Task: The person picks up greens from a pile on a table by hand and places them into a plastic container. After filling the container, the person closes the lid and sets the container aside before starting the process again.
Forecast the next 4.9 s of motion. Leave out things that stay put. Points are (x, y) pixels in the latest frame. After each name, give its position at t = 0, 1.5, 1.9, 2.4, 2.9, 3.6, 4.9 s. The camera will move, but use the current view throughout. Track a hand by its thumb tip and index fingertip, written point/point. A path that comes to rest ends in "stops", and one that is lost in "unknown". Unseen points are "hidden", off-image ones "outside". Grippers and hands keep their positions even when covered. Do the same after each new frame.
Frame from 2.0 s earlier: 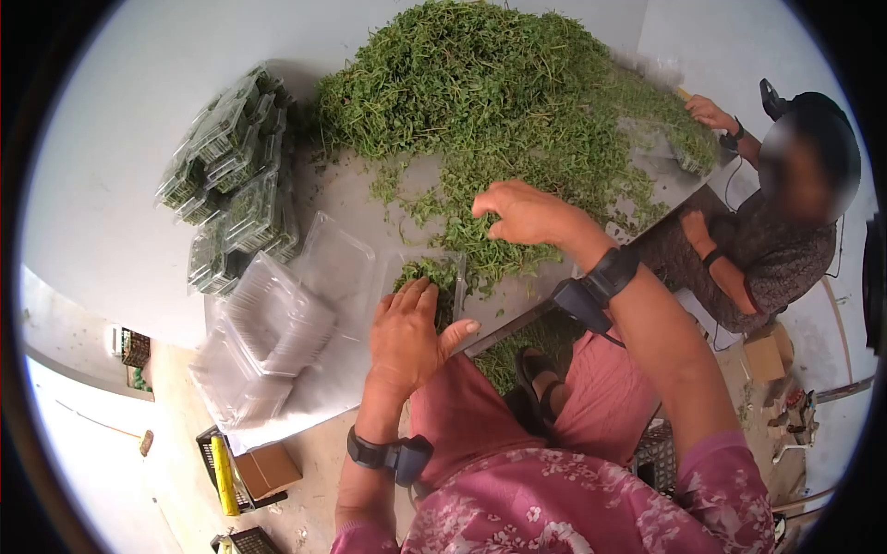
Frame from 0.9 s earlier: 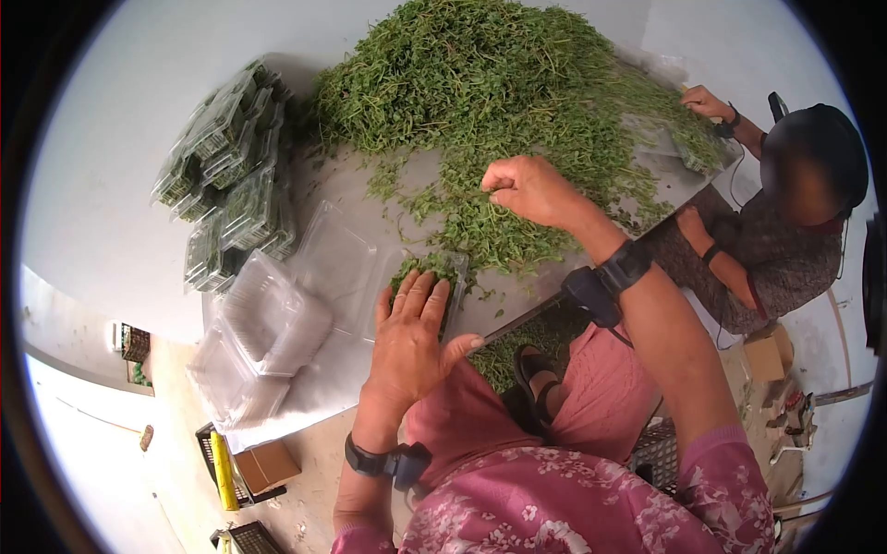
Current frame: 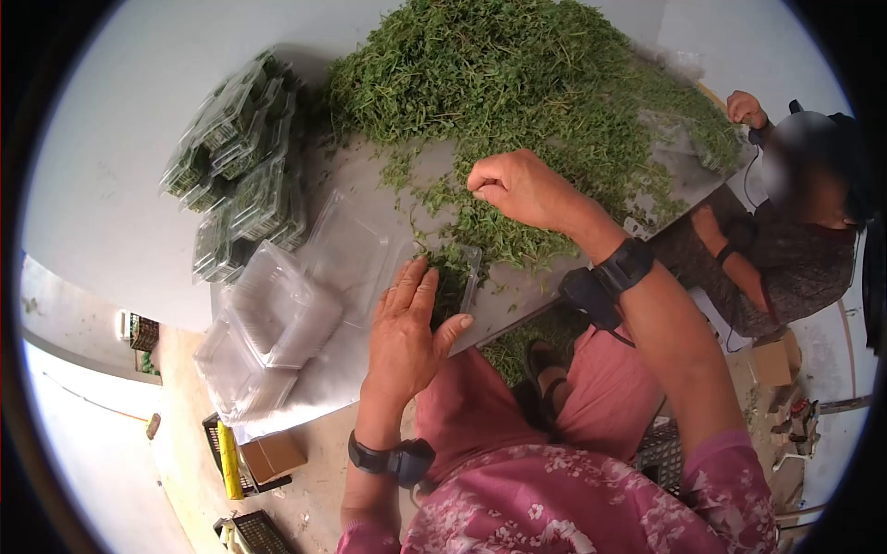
left hand: (467, 316)/(429, 272) (470, 326)/(432, 280) (436, 316)/(400, 277) (474, 326)/(439, 285) stops
right hand: (482, 193)/(475, 186) (464, 183)/(450, 176) (460, 209)/(448, 191) (505, 231)/(465, 223) (539, 161)/(539, 155) (526, 175)/(521, 158) (543, 186)/(550, 168)

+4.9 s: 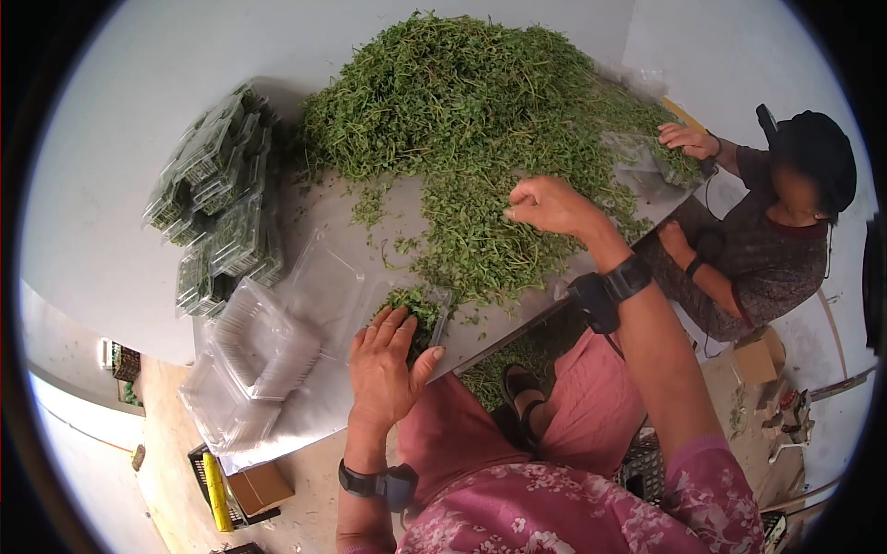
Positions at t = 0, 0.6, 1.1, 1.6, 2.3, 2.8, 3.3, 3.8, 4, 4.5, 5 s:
small sprig of greens: hidden hidden (492, 232) (449, 210) hidden hidden hidden hidden hidden hidden hidden
right hand: (507, 217)/(513, 199) (517, 215)/(517, 205) (494, 239)/(497, 226) (441, 227)/(442, 213) (532, 239)/(522, 224) (538, 253)/(528, 242) (475, 257)/(467, 238) (498, 248)/(486, 230) (515, 192)/(511, 181) (504, 210)/(496, 202) (471, 235)/(465, 234)

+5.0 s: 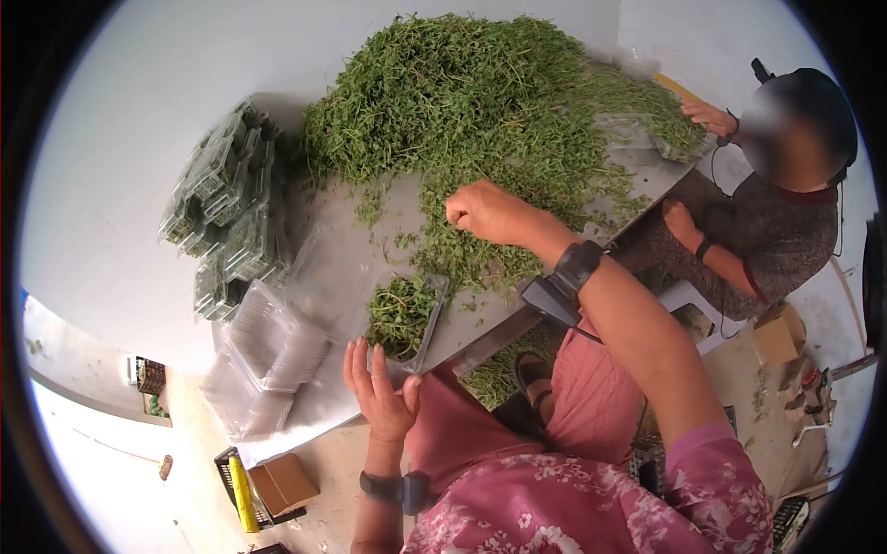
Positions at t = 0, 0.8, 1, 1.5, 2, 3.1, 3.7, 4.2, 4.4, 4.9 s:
left hand: (419, 374)/(378, 345) (417, 373)/(377, 345) (415, 376)/(369, 344) (450, 353)/(410, 313) (440, 352)/(402, 310) (439, 372)/(386, 329) (435, 365)/(400, 328) (433, 367)/(394, 333) stops
right hand: (462, 224)/(456, 224) (446, 235)/(448, 228) (412, 280)/(395, 257) (516, 228)/(518, 212) (502, 204)/(501, 196) (465, 208)/(468, 204) (470, 205)/(467, 196) (536, 234)/(524, 195) (512, 258)/(504, 208) (523, 197)/(520, 181)

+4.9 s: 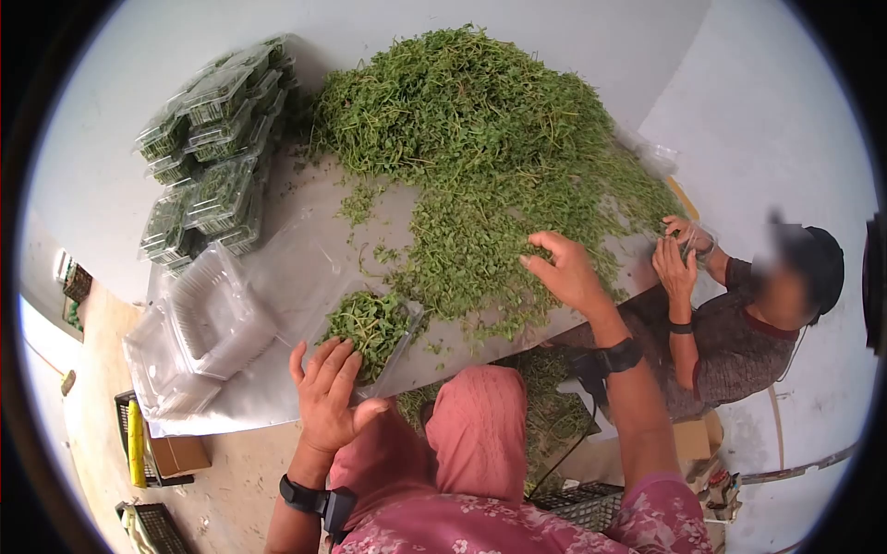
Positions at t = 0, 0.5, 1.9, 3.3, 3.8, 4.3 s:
handful of loose greens: (534, 256) (521, 260) (560, 182) (492, 242) hidden hidden
right hand: (527, 260)/(528, 243) (530, 250)/(524, 237) (553, 195)/(554, 186) (497, 250)/(497, 235) (482, 280)/(494, 269) (476, 285)/(494, 282)

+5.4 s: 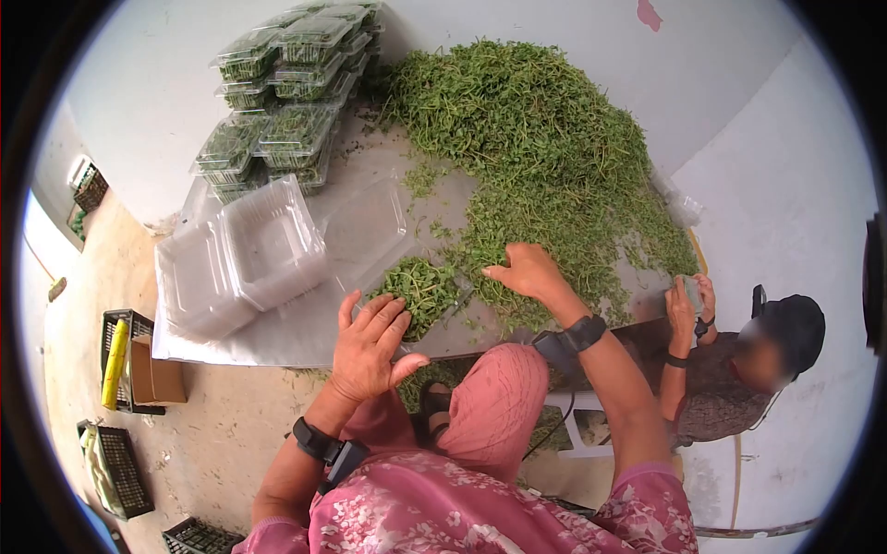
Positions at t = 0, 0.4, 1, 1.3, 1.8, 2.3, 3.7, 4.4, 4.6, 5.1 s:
bunch of long-stemmed leafy greens: hidden (522, 251) (528, 244) (542, 233) (434, 262) (422, 265) (406, 290) (419, 290) (444, 278) (444, 278)
left hand: (428, 360)/(405, 315) (429, 360)/(405, 316) (428, 360)/(406, 316) (429, 362)/(406, 316) (400, 336)/(382, 266) (395, 320)/(398, 328) (360, 330)/(356, 307) (407, 316)/(401, 293) (415, 319)/(408, 297) (416, 318)/(410, 286)
right hand: (493, 270)/(516, 269) (513, 259)/(524, 258) (517, 249)/(521, 240) (529, 236)/(531, 232) (410, 281)/(400, 275) (399, 274)/(398, 269) (420, 281)/(412, 281) (417, 286)/(408, 281) (453, 266)/(449, 251) (551, 285)/(565, 252)

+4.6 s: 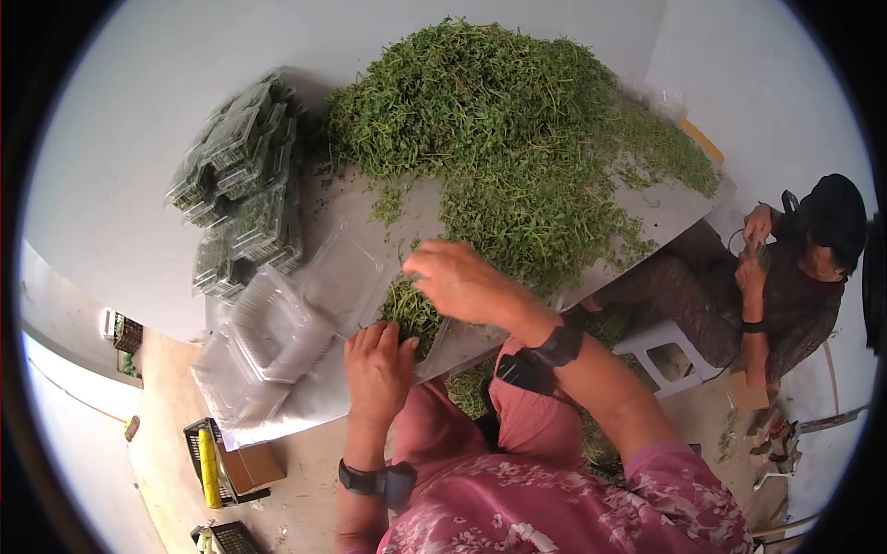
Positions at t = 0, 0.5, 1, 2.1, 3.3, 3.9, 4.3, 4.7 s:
left hand: (412, 343)/(398, 326) (410, 343)/(390, 318) (434, 347)/(407, 318) (411, 334)/(375, 315) (403, 344)/(398, 325) (413, 330)/(409, 316) stops
right hand: (421, 283)/(412, 271) (544, 251)/(546, 212) (555, 216)/(552, 204) (417, 308)/(415, 300) (427, 302)/(421, 294) (427, 311)/(423, 305) (445, 301)/(443, 289) (434, 301)/(429, 299)

